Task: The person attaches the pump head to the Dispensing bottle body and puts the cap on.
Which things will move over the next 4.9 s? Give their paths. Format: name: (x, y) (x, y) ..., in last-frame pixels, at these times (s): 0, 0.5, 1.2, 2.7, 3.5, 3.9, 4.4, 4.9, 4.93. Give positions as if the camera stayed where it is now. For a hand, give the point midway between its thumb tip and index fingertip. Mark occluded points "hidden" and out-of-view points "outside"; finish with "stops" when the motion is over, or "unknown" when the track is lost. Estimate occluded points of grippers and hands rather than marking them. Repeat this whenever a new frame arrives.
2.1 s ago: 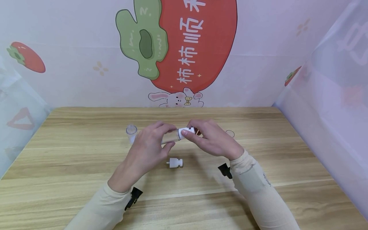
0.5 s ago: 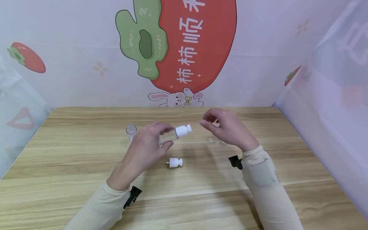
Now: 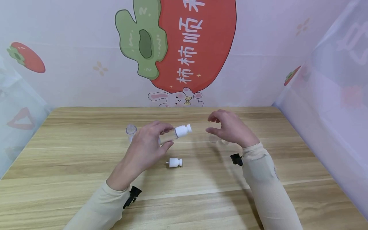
clear plastic cap: (214, 137) (214, 137) (214, 134) (211, 130) (204, 125) (201, 126) (198, 127) (195, 129) (195, 129)
right hand: (205, 127) (207, 131) (208, 135) (207, 129) (204, 124) (200, 125) (195, 128) stops

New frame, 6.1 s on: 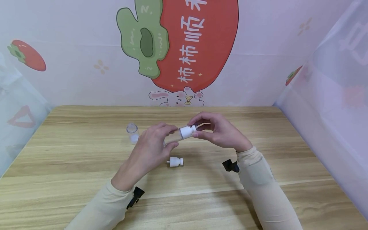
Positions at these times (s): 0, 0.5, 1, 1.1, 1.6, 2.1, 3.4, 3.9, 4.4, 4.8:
clear bottle body: (172, 137) (172, 136) (172, 135) (172, 135) (172, 135) (172, 134) (169, 134) (168, 138) (165, 138) (162, 137)
white pump head: (187, 132) (188, 131) (187, 131) (188, 130) (187, 130) (187, 129) (175, 123) (171, 126) (164, 124) (162, 124)
clear plastic cap: (190, 130) (190, 131) (190, 130) (189, 130) (189, 129) (189, 128) (176, 121) (171, 123) (164, 122) (162, 122)
left hand: (175, 139) (176, 138) (177, 137) (176, 137) (176, 137) (176, 136) (171, 132) (168, 133) (162, 132) (160, 131)
right hand: (188, 132) (188, 131) (187, 131) (187, 130) (186, 131) (186, 129) (195, 129) (194, 136) (192, 139) (190, 141)

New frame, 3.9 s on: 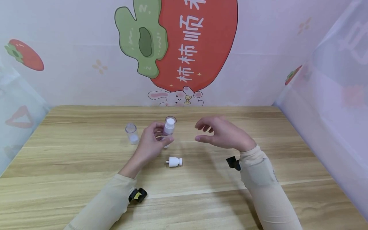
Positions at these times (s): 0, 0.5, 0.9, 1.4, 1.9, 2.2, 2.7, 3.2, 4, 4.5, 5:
white pump head: (170, 126) (163, 124) stops
clear plastic cap: (170, 123) (163, 122) stops
left hand: (167, 133) (161, 132) (159, 131) (159, 132) (159, 132) (158, 129) (158, 124) (150, 117) (135, 121) (133, 130) (133, 134)
right hand: (193, 136) (191, 139) (189, 141) (185, 144) (185, 145) (185, 145) (181, 148) (179, 151) (177, 152) stops

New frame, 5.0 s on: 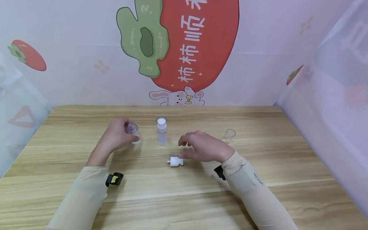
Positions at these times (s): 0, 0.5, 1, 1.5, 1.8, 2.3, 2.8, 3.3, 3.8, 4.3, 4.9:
clear bottle body: (133, 133) (134, 131) (135, 125) (135, 120) (136, 119) (136, 117) (138, 116) (139, 114) (142, 114) (147, 117) (158, 126)
white pump head: (177, 162) (177, 162) (177, 162) (176, 161) (176, 162) (176, 161) (175, 162) (175, 158) (180, 150) (185, 142) (189, 135)
left hand: (134, 134) (133, 131) (135, 124) (136, 121) (135, 120) (136, 119) (137, 117) (139, 115) (143, 114) (148, 117) (158, 126)
right hand: (177, 153) (175, 154) (173, 160) (172, 165) (171, 166) (171, 166) (170, 167) (170, 163) (175, 154) (181, 146) (184, 140)

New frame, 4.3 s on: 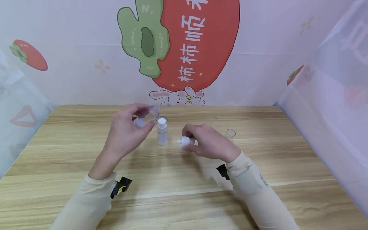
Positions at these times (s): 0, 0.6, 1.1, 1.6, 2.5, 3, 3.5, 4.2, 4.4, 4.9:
clear bottle body: (147, 116) (158, 125) (163, 131) (165, 133) (169, 136) stops
white pump head: (186, 141) (190, 135) (191, 129) (192, 124) (196, 123) (194, 125) (190, 127) (187, 129) stops
left hand: (148, 117) (158, 126) (162, 132) (163, 135) (167, 139) (167, 137) (167, 137) (169, 139) stops
right hand: (181, 145) (185, 140) (185, 134) (186, 128) (190, 127) (189, 129) (185, 132) (182, 134) stops

